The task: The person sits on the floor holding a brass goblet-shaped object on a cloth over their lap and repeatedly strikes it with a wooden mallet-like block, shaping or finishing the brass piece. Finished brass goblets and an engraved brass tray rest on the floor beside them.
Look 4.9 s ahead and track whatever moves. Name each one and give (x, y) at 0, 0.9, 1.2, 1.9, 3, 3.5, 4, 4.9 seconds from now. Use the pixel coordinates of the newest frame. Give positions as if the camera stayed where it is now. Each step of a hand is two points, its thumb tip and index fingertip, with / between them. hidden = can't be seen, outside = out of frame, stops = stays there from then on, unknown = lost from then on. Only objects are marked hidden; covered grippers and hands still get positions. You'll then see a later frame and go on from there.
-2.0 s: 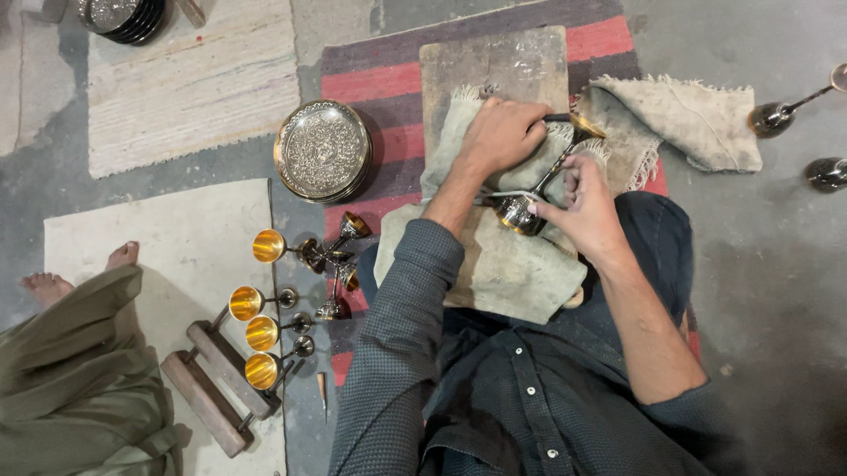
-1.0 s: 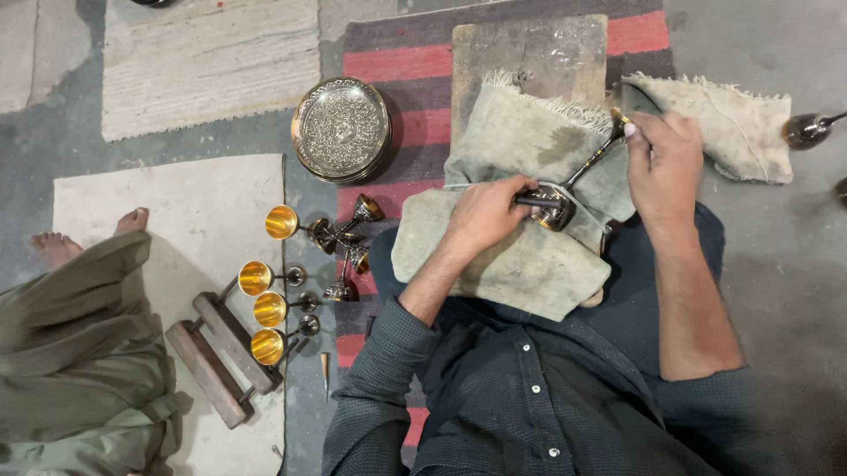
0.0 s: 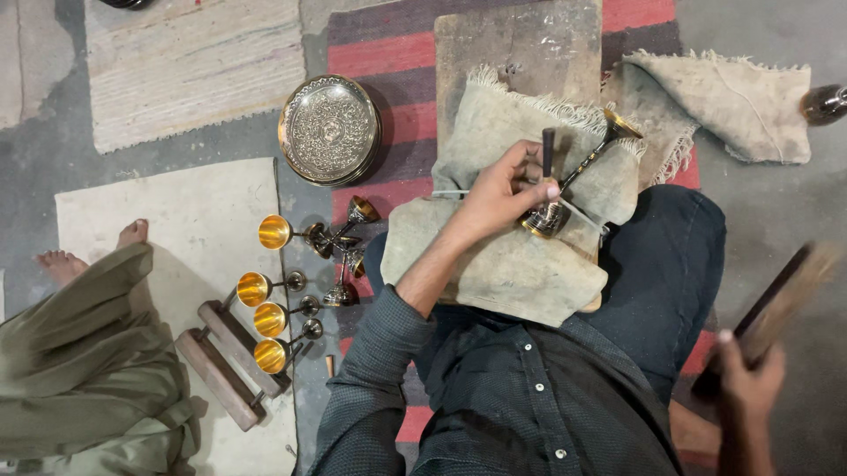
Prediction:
wooden mallet block: (768, 317) (668, 138) (710, 86) (683, 122) (706, 100) (681, 133) (703, 272) (741, 267)
dark-handled engraving chisel: (548, 159) (554, 172) (558, 169) (562, 169) (566, 169) (560, 166) (589, 198) (605, 216)
left hand: (558, 186)/(556, 152) (559, 199)/(555, 154) (561, 199)/(559, 155) (562, 200)/(559, 155) (562, 198)/(562, 156) (562, 195)/(556, 153) (583, 223)/(605, 183) (578, 232)/(613, 205)
right hand: (725, 322)/(750, 323) (721, 160)/(713, 115) (716, 162)/(712, 98) (709, 166)/(738, 113) (714, 166)/(737, 112) (741, 147)/(759, 116) (670, 321)/(688, 291) (669, 292)/(711, 276)

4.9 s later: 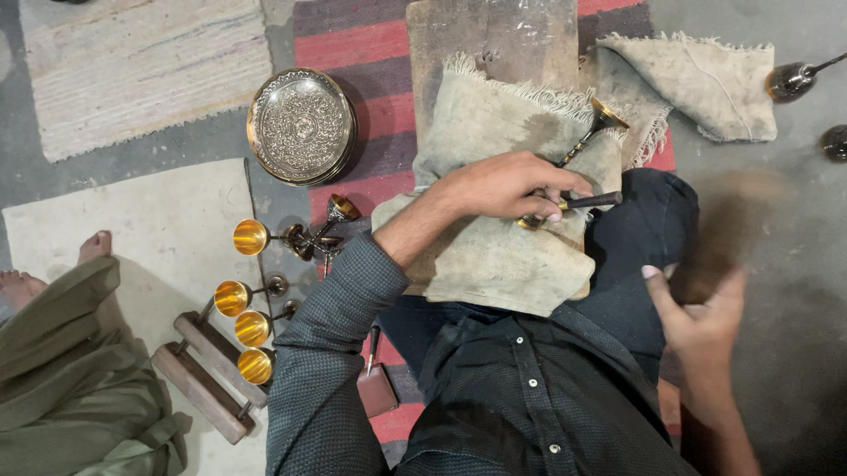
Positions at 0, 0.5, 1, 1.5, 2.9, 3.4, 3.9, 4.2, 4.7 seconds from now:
wooden mallet block: (717, 245) (690, 253) (695, 249) (753, 278) (637, 137) (615, 149) (619, 157) (688, 119) (647, 160)
dark-handled engraving chisel: (586, 202) (587, 204) (589, 204) (586, 201) (527, 177) (531, 175) (534, 177) (539, 175) (534, 181)
left hand: (561, 220)/(594, 191) (558, 221)/(591, 193) (559, 219)/(593, 197) (561, 218)/(592, 191) (533, 197)/(520, 163) (536, 197)/(526, 163) (539, 199)/(533, 164) (539, 198)/(535, 161) (538, 201)/(531, 170)
right hand: (650, 273)/(689, 255) (656, 271)/(703, 256) (658, 274)/(699, 254) (680, 270)/(712, 268) (676, 190)/(675, 136) (666, 183)/(669, 128) (670, 185)/(675, 129) (672, 183)/(679, 127) (691, 187)/(706, 137)

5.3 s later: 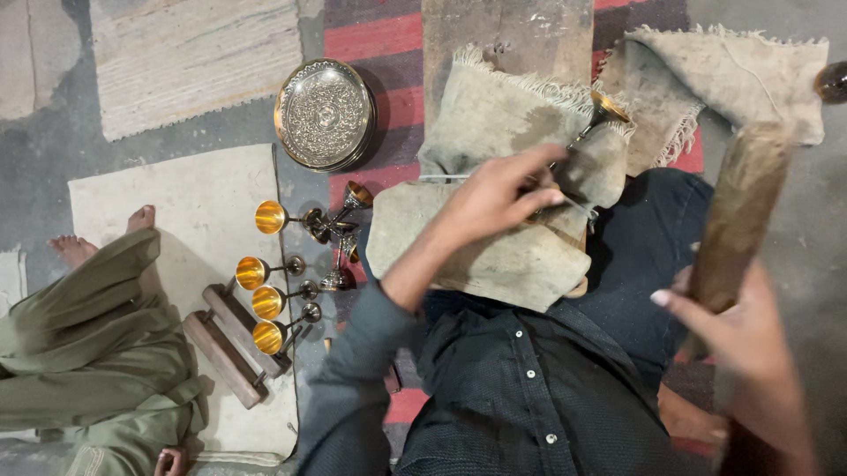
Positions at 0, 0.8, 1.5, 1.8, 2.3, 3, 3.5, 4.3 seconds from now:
wooden mallet block: (735, 231) (658, 240) (729, 259) (677, 248) (662, 250) (683, 124) (619, 56) (694, 68)
dark-handled engraving chisel: (556, 178) (595, 198) (596, 199) (597, 200) (596, 199) (505, 137) (529, 143) (545, 152)
left hand: (557, 199)/(560, 153) (568, 212)/(607, 187) (566, 212)/(605, 190) (570, 213)/(609, 190) (564, 209)/(608, 189) (505, 167)/(504, 126) (544, 174)/(533, 137) (556, 178)/(539, 138)
right hand: (670, 295)/(702, 260) (645, 278)/(691, 251) (640, 278)/(678, 250) (647, 283)/(684, 256) (655, 287)/(690, 264) (628, 181)/(673, 147) (608, 120)/(658, 68) (732, 133)/(713, 76)

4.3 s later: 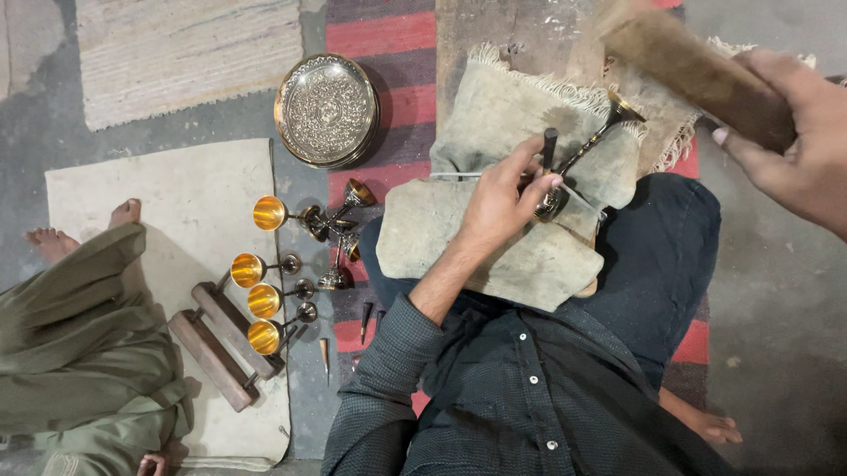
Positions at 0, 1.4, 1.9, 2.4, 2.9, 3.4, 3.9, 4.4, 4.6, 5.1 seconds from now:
wooden mallet block: (697, 77) (663, 113) (670, 137) (696, 259) (676, 240) (675, 228) (694, 242) (731, 225) (744, 230) (701, 236)
dark-handled engraving chisel: (548, 155) (560, 152) (545, 155) (612, 183) (613, 188) (591, 178) (599, 186) (598, 188) stops
left hand: (558, 181)/(542, 141) (563, 180)/(552, 145) (556, 178)/(540, 148) (583, 203)/(620, 170) (585, 205)/(623, 179) (575, 205)/(601, 167) (573, 210)/(604, 177) stops
right hand: (732, 141)/(716, 84) (723, 147)/(713, 88) (774, 170)/(762, 122) (650, 290)/(679, 258) (658, 284)/(697, 250) (658, 273)/(705, 235) (664, 261)/(704, 228) (665, 257)/(706, 234) (667, 262)/(704, 245) (669, 269)/(703, 248)

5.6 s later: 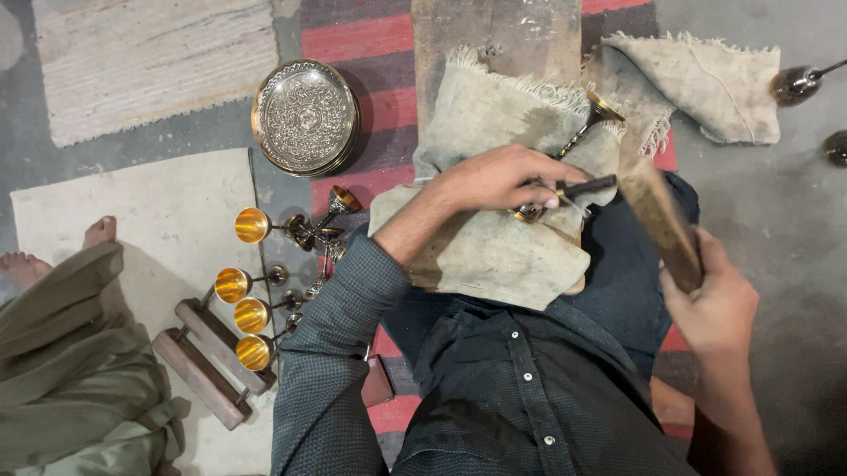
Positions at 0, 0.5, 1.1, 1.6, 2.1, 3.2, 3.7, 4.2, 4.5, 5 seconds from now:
wooden mallet block: (660, 227) (655, 216) (711, 154) (646, 160) (667, 154) (638, 142) (577, 64) (736, 241) (710, 227) (656, 215)
dark-handled engraving chisel: (584, 188) (576, 174) (525, 180) (526, 180) (534, 179) (488, 156) (542, 163) (584, 178) stops
left hand: (561, 209)/(594, 179) (555, 198)/(575, 166) (534, 199)/(532, 165) (533, 201)/(532, 165) (532, 201)/(536, 167) (503, 174)/(491, 141) (545, 192)/(545, 150) (563, 204)/(585, 167) (563, 202)/(587, 169) (566, 206)/(595, 170)
right hand: (659, 261)/(696, 235) (673, 261)/(698, 220) (684, 201)/(694, 179) (693, 200)/(696, 146) (681, 200)/(688, 149) (657, 182)/(678, 133) (591, 122)/(618, 92) (682, 242)/(723, 223) (655, 251)/(695, 222) (654, 253)/(695, 222)

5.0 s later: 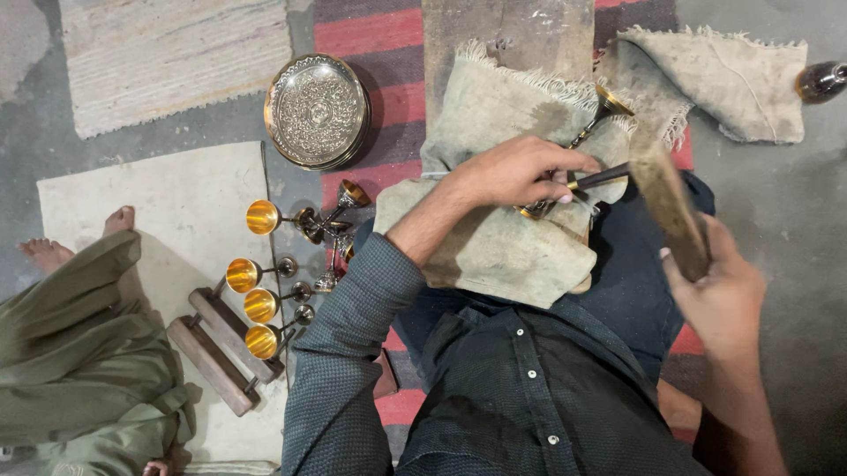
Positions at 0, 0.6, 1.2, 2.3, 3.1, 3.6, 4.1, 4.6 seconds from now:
wooden mallet block: (670, 214) (670, 216) (675, 218) (616, 60) (686, 216) (763, 213) (677, 218) (734, 224)
dark-handled engraving chisel: (597, 178) (597, 179) (597, 180) (578, 160) (604, 176) (604, 179) (599, 180) (595, 183)
left hand: (576, 203)/(606, 167) (576, 204)/(608, 171) (573, 202)/(603, 170) (564, 188)/(575, 153) (577, 199)/(611, 167) (577, 200)/(609, 169) (573, 202)/(609, 172) (568, 203)/(601, 176)
right hand: (666, 253)/(711, 222) (661, 253)/(700, 227) (674, 262)/(706, 227) (602, 124)/(657, 73) (681, 265)/(712, 232) (683, 244)/(715, 237) (678, 259)/(705, 229) (675, 252)/(700, 247)

